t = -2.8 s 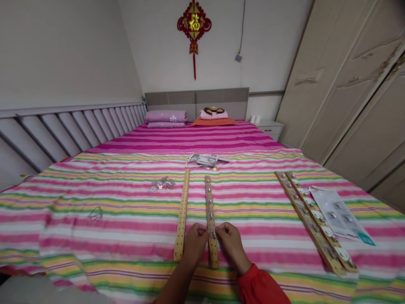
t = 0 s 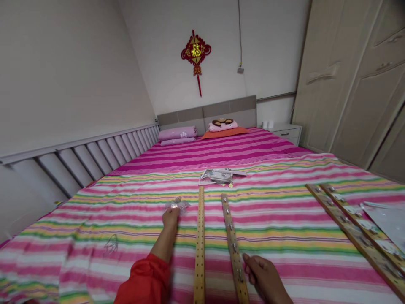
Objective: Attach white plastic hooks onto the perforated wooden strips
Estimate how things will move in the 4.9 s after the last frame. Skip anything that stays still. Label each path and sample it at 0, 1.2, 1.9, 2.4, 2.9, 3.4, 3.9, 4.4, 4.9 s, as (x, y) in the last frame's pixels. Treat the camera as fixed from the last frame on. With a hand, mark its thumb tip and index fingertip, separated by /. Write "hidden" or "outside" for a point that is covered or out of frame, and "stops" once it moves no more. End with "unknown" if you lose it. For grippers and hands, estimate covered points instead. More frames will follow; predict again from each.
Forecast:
translucent adhesive hook: hidden (168, 232) (192, 272) outside outside outside outside outside outside
right hand: (243, 251)/(247, 272) (244, 255)/(248, 273) (248, 261)/(252, 277) outside/(248, 303) outside outside outside outside outside

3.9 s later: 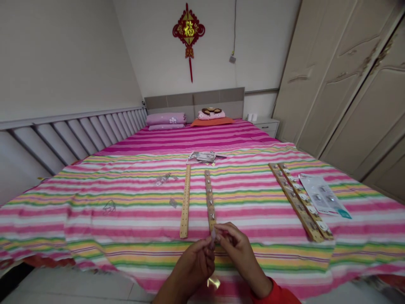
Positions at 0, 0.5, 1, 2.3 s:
left hand: (212, 238)/(212, 237) (207, 230)/(209, 247) (214, 229)/(210, 232) (216, 219)/(212, 230)
right hand: (216, 235)/(213, 226) (219, 238)/(218, 242) (217, 230)/(220, 234) (216, 239)/(214, 244)

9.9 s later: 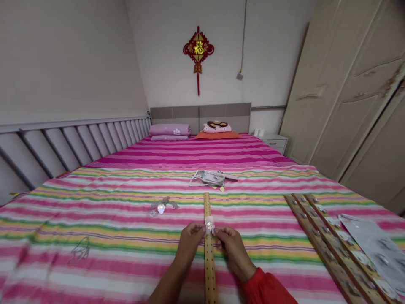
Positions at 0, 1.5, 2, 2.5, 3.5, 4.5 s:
translucent adhesive hook: (209, 225) (207, 197) stops
left hand: (208, 228)/(205, 229) (205, 198)/(204, 199) (205, 198)/(205, 194) (203, 198)/(204, 193) (199, 203)/(199, 197) (178, 203)/(179, 202)

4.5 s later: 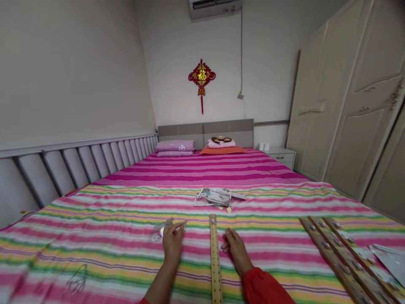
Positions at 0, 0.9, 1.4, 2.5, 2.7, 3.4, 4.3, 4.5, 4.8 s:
translucent adhesive hook: (180, 225) (213, 237) stops
translucent adhesive hook: hidden hidden hidden (164, 232) (164, 232) (165, 232) (164, 237) (167, 248) (189, 275)
left hand: (183, 226)/(183, 225) (211, 231)/(210, 233) (212, 230)/(210, 230) (214, 231)/(215, 228) (215, 231)/(215, 228) (168, 234)/(159, 221) (161, 232)/(164, 232) (160, 241)/(173, 243) (183, 255)/(197, 264)
right hand: (224, 230)/(225, 230) (217, 235)/(218, 242) (217, 233)/(217, 238) (216, 233)/(211, 228) (216, 233)/(212, 227) (219, 233)/(217, 227) (221, 232)/(218, 231) (223, 233)/(220, 237) (215, 255)/(215, 260)

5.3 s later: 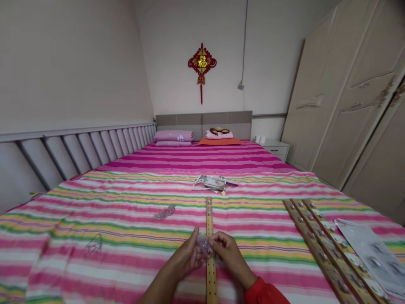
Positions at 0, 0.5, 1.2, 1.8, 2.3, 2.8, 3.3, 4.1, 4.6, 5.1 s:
translucent adhesive hook: (204, 244) (209, 229) stops
translucent adhesive hook: hidden hidden hidden hidden (162, 214) (162, 214) (166, 211) (171, 205) (170, 209) (195, 238)
left hand: (199, 225)/(209, 243) (210, 226)/(206, 225) (207, 221)/(206, 221) (208, 220)/(205, 221) (208, 221)/(205, 225) (203, 215)/(201, 221) (173, 205)/(172, 206) (167, 202)/(167, 205) (166, 207)/(167, 211) (190, 234)/(188, 243)
right hand: (209, 239)/(211, 245) (212, 226)/(214, 233) (213, 222)/(215, 228) (214, 222)/(215, 227) (213, 224)/(215, 225) (214, 224)/(215, 220) (215, 221)/(215, 220) (215, 221)/(215, 220) (215, 222)/(216, 221) (218, 226)/(217, 232)

